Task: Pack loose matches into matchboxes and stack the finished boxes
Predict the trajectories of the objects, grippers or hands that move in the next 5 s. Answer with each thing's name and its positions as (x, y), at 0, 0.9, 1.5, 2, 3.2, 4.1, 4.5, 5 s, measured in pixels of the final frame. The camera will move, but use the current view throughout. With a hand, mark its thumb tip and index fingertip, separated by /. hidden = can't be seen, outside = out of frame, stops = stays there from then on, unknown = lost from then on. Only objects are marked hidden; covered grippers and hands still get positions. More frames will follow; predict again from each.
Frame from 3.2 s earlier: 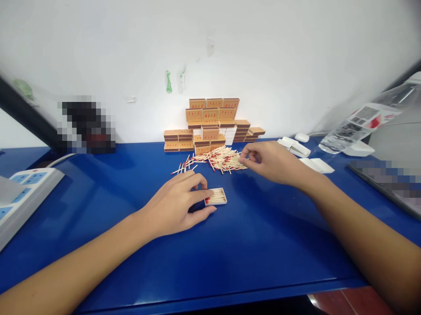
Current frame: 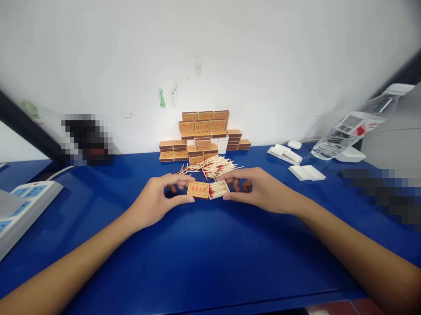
orange matchbox sleeve: (198, 190) (198, 185) (199, 184) (204, 189) (172, 154) (175, 138) stops
left hand: (195, 198)/(194, 181) (196, 195)/(192, 178) (198, 195)/(193, 179) (203, 200)/(196, 182) (172, 156)/(168, 146) (176, 138)/(172, 131) (174, 136)/(170, 137) (177, 172)/(178, 170)
right hand: (223, 198)/(217, 184) (217, 183)/(214, 182) (216, 180)/(215, 180) (213, 184)/(208, 183) (229, 170)/(214, 169) (235, 162)/(220, 176) (234, 162)/(228, 175) (264, 125)/(265, 132)

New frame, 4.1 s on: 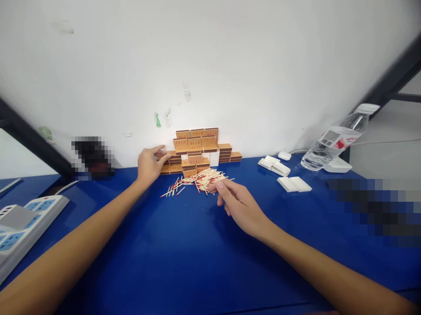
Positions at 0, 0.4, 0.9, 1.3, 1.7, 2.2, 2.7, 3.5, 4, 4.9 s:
white matchbox tray: (264, 164) (264, 164) (264, 164) (265, 163) (209, 199) (191, 214) (193, 212) (195, 212) (196, 213) (198, 216)
left hand: (171, 155)/(168, 149) (169, 153)/(166, 154) (169, 188)/(171, 185) (173, 196)/(177, 189) (183, 210)/(185, 199) (189, 222)/(193, 204) (189, 221)/(195, 206) (190, 219)/(193, 201) (191, 220)/(194, 202) (193, 223)/(196, 200)
right hand: (216, 181)/(207, 191) (217, 181)/(214, 190) (250, 142)/(252, 148) (260, 165)/(266, 166) (208, 201)/(214, 206) (214, 183)/(217, 189) (212, 187)/(213, 186) (201, 211)/(197, 213) (229, 190)/(229, 188) (198, 215)/(203, 218)

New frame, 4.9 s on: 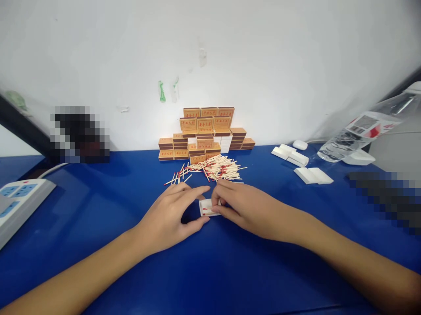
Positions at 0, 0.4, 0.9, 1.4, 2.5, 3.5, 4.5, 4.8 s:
small bunch of red-tipped matches: hidden hidden hidden hidden hidden (235, 177) (213, 207) (209, 210)
right hand: (213, 207)/(219, 210) (216, 209)/(218, 212) (212, 211)/(215, 211) (213, 213)/(214, 217) (232, 175)/(235, 176) (239, 178)/(243, 180) (219, 206)/(220, 208) (216, 208)/(216, 209)

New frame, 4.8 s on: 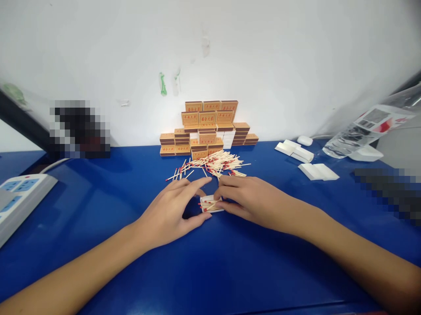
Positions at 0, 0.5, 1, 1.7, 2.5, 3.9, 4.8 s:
small bunch of red-tipped matches: hidden hidden hidden hidden (235, 181) (213, 205) (215, 205)
left hand: (208, 213)/(213, 180) (204, 205)/(202, 202) (201, 198)/(204, 199) (203, 201)/(209, 200) (208, 213)/(211, 196) (210, 215)/(216, 187) (209, 214)/(215, 186)
right hand: (219, 203)/(218, 204) (224, 204)/(223, 206) (217, 201)/(218, 205) (220, 202)/(218, 205) (233, 183)/(233, 183) (220, 204)/(221, 204) (226, 192)/(228, 197)

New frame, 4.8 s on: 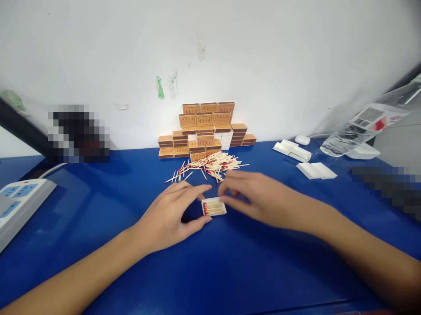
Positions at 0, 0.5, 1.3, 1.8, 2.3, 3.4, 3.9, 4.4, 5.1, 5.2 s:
white matchbox tray: (214, 207) (214, 207) (214, 206) (213, 207) (213, 206) (212, 216) (211, 210) (210, 202) stops
small bunch of red-tipped matches: hidden (237, 176) (239, 179) (214, 207) (211, 205) (212, 216) hidden hidden hidden hidden
red-tipped match: hidden hidden (250, 213) (250, 213) (250, 213) (250, 213) (250, 213) (250, 213) (241, 196) (239, 195)
left hand: (208, 215)/(214, 187) (208, 215)/(213, 187) (209, 214)/(213, 186) (210, 216)/(214, 187) (209, 216)/(213, 187) (206, 225)/(217, 192) (205, 219)/(212, 188) (203, 211)/(209, 183) stops
right hand: (225, 193)/(227, 197) (239, 179)/(244, 178) (241, 180)/(248, 182) (219, 209)/(218, 208) (217, 208)/(218, 209) (210, 190)/(216, 195) (221, 190)/(222, 193) (236, 190)/(234, 194) (242, 192)/(239, 194) (239, 193)/(238, 197)

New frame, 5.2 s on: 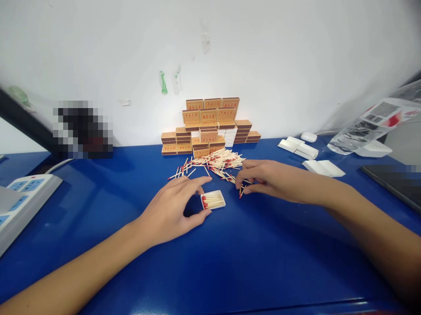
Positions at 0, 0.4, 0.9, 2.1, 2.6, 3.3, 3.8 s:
red-tipped match: (242, 192) (235, 190) (215, 202) hidden hidden hidden hidden
right hand: (242, 190)/(241, 194) (236, 188)/(241, 193) (222, 197)/(224, 200) (222, 203)/(223, 205) (241, 181)/(249, 180) (243, 183)/(250, 187) (245, 185)/(251, 185)

